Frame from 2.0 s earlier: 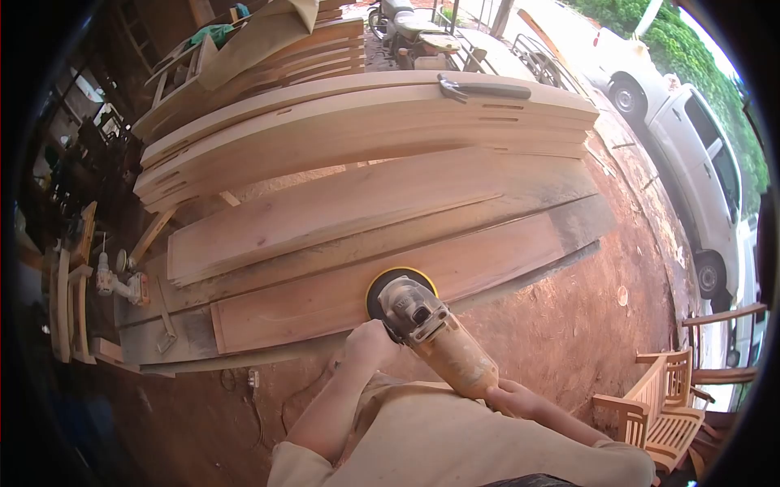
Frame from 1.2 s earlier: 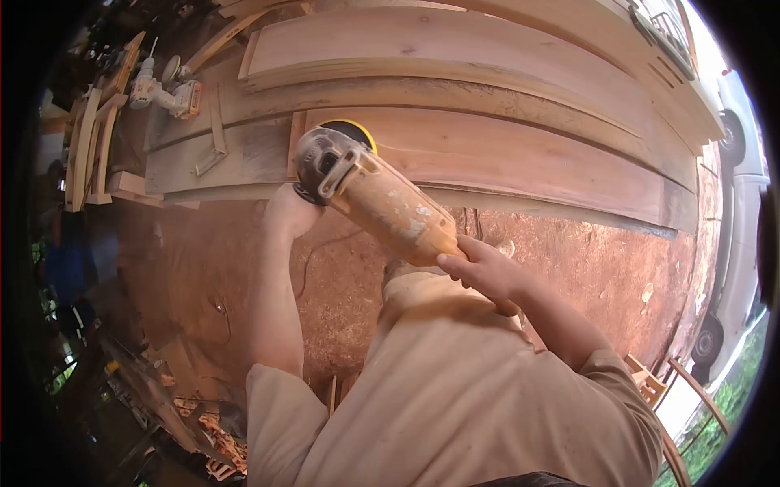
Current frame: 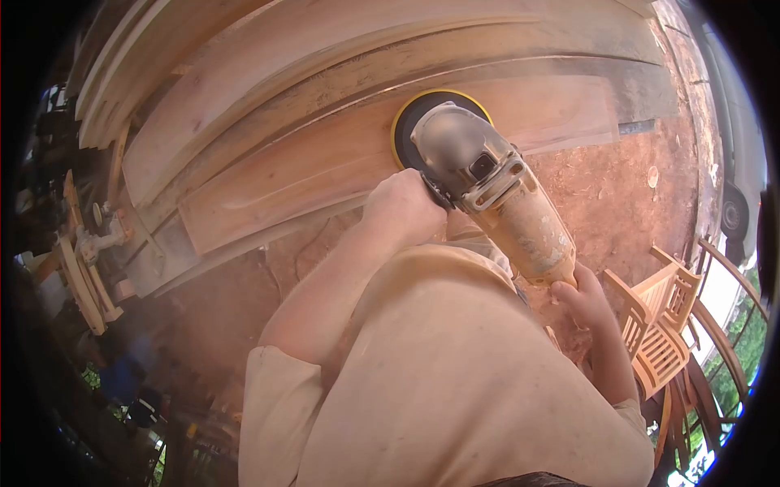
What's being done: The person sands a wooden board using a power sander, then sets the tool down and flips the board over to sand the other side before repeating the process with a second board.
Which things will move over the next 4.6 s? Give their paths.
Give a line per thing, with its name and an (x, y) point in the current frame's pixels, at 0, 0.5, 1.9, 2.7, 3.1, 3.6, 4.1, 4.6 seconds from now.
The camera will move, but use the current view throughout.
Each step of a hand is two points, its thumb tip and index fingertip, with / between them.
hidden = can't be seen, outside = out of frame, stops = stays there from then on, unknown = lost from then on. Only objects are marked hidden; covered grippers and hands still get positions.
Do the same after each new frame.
yellow power disc sander: (495, 198) (541, 180) (290, 206) (255, 211) (404, 173) (551, 154) (615, 159) (575, 198)
left hand: (440, 199)/(429, 199) (498, 169)/(476, 167) (254, 239)/(252, 232) (230, 226)/(229, 224) (345, 184)/(339, 179) (497, 128)/(487, 124) (583, 116)/(569, 105) (534, 168)/(522, 157)
right hand: (550, 286)/(546, 264) (570, 274)/(562, 261) (381, 250)/(392, 242) (317, 251)/(343, 238) (493, 256)/(490, 244) (580, 251)/(567, 246) (619, 242)/(603, 247) (581, 278)/(566, 272)

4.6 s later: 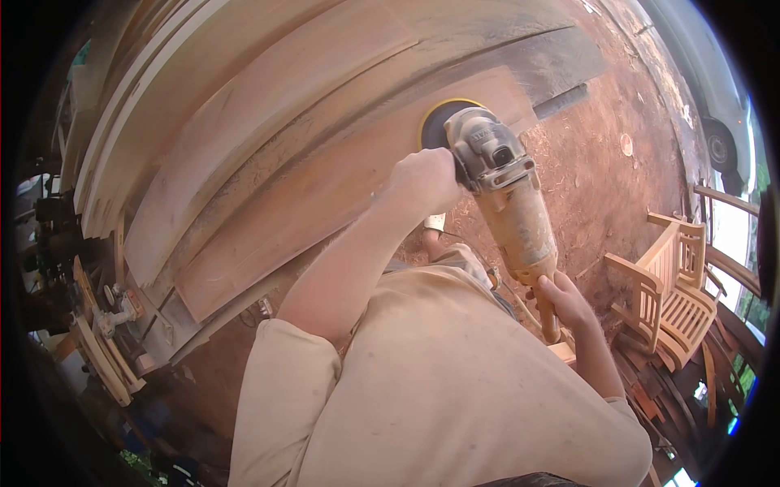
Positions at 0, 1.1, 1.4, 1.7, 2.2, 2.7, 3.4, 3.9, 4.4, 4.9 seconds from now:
yellow power disc sander: (507, 197) (282, 364) (291, 369) (295, 367) (290, 372) (291, 371) (288, 341) (293, 274) (376, 237) (458, 216)
reddish wooden board: (341, 173) (341, 173) (312, 162) (296, 121) (305, 142) (320, 157) (356, 167) stops
left hand: (450, 184)/(440, 177) (311, 395)/(315, 398) (321, 394)/(322, 393) (323, 389)/(324, 388) (321, 387)/(324, 391) (319, 388)/(321, 389) (306, 391)/(304, 394) (277, 306)/(274, 306) (335, 253)/(325, 253) (412, 215)/(400, 213)
right hand: (540, 274)/(529, 271) (349, 242)/(321, 212) (365, 178)/(316, 166) (311, 134)/(308, 120) (342, 127)/(346, 112) (383, 181)/(329, 136) (380, 306)/(356, 280) (409, 291)/(407, 266) (466, 290)/(466, 284) (524, 287)/(516, 283)

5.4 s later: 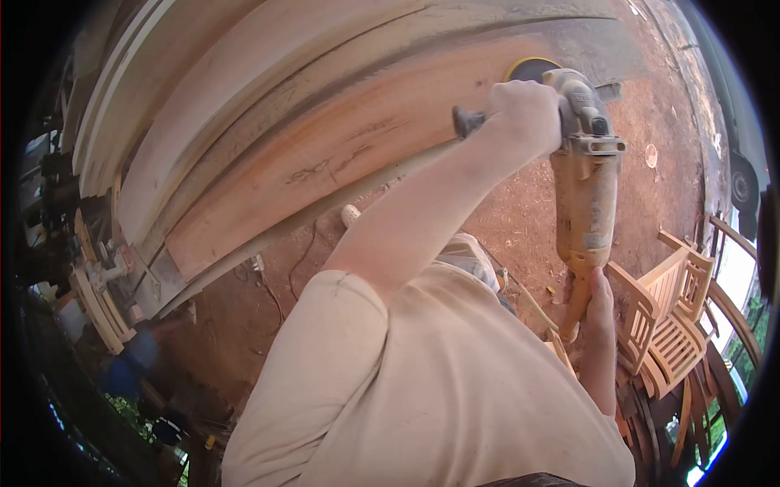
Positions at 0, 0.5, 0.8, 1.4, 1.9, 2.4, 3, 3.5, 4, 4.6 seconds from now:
yellow power disc sander: (586, 162) (540, 176) (397, 227) (251, 260) (346, 234) (470, 191) (583, 164) (586, 171) (360, 219) (230, 260)
left hand: (544, 124)/(535, 116) (441, 145)/(421, 143) (295, 239)/(295, 236) (207, 291)/(218, 288) (266, 252)/(270, 264) (365, 187)/(345, 210) (519, 115)/(470, 127) (543, 103)/(498, 96) (284, 226)/(265, 248) (217, 272)/(214, 272)
right hand: (597, 261)/(575, 265) (564, 279)/(542, 283) (458, 314)/(454, 303) (304, 315)/(343, 312) (414, 318)/(432, 303) (514, 293)/(509, 293) (593, 257)/(574, 271) (584, 258)/(557, 269) (418, 308)/(423, 298) (281, 303)/(319, 294)

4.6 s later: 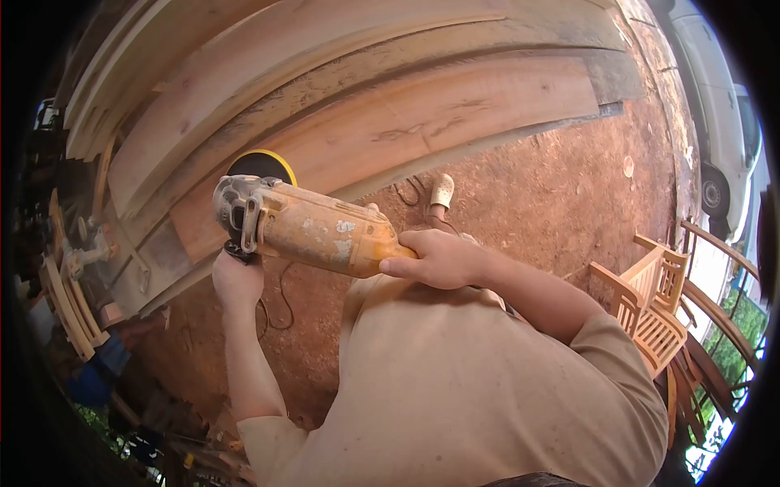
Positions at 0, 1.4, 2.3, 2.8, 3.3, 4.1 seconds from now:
yellow power disc sander: (288, 223) (600, 123) (484, 136) (315, 209) (209, 253) (497, 165)
left hand: (254, 244)/(246, 245) (556, 80)/(546, 69) (428, 120)/(416, 118) (268, 220)/(263, 216) (189, 252)/(188, 247) (441, 170)/(423, 172)
right hand: (383, 264)/(406, 260) (614, 197)/(593, 212) (529, 236)/(513, 238) (394, 278)/(406, 276) (276, 302)/(294, 286) (567, 258)/(564, 241)

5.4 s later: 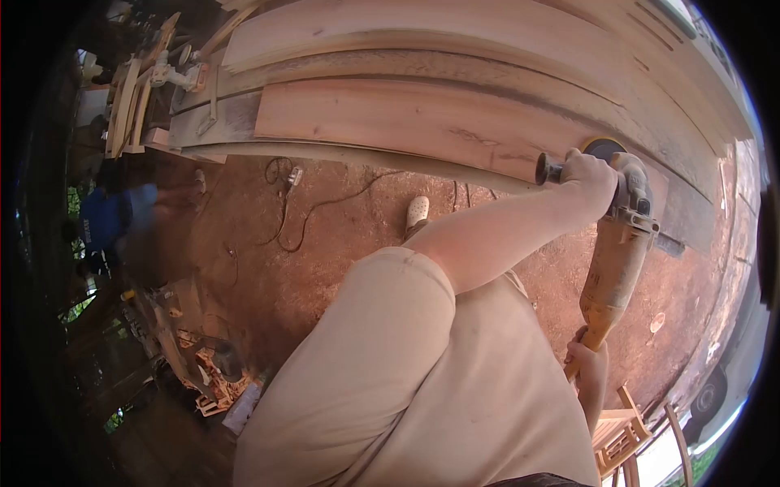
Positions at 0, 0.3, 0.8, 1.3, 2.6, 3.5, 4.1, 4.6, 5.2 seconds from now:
yellow power disc sander: (624, 237) (498, 162) (299, 126) (273, 125) (508, 150) (675, 244) (587, 194) (378, 116) (279, 145)
left hand: (595, 189)/(595, 187) (445, 137)/(443, 136) (264, 140)/(268, 139) (248, 133)/(247, 131) (463, 123)/(445, 119) (668, 190)/(662, 180) (559, 139)/(555, 131) (334, 109)/(336, 105) (252, 152)/(253, 151)
right hand: (571, 345)/(577, 332) (515, 290)/(518, 279) (366, 179)/(371, 182) (314, 170)/(327, 179) (543, 273)/(534, 269) (640, 323)/(627, 317) (554, 299)/(545, 291) (419, 223)/(421, 223) (315, 214)/(331, 209)

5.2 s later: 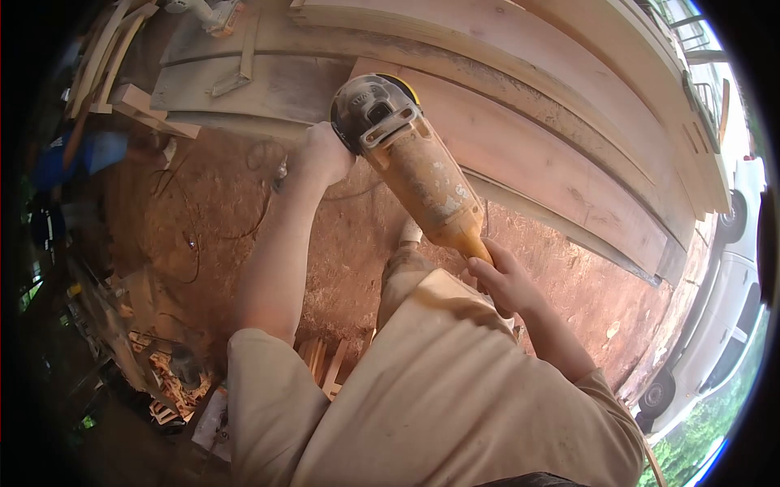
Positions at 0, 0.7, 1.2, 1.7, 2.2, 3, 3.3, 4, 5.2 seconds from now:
yellow power disc sander: (405, 152) (503, 221) (577, 268) (619, 295) (644, 318) (600, 275) (552, 244) (395, 140) (621, 296)
left hand: (346, 146)/(338, 143) (456, 204)/(444, 200) (556, 254)/(544, 249) (613, 270)/(606, 264) (647, 285)/(644, 274) (594, 238)/(586, 228) (517, 215)/(502, 208) (330, 128)/(326, 121) (612, 275)/(605, 266)
right hand: (469, 257)/(464, 246) (539, 318)/(530, 302) (581, 354)/(572, 339) (597, 367)/(589, 354) (616, 370)/(608, 364) (575, 355)/(566, 342) (551, 340)/(543, 329) (465, 250)/(456, 249) (606, 365)/(600, 355)

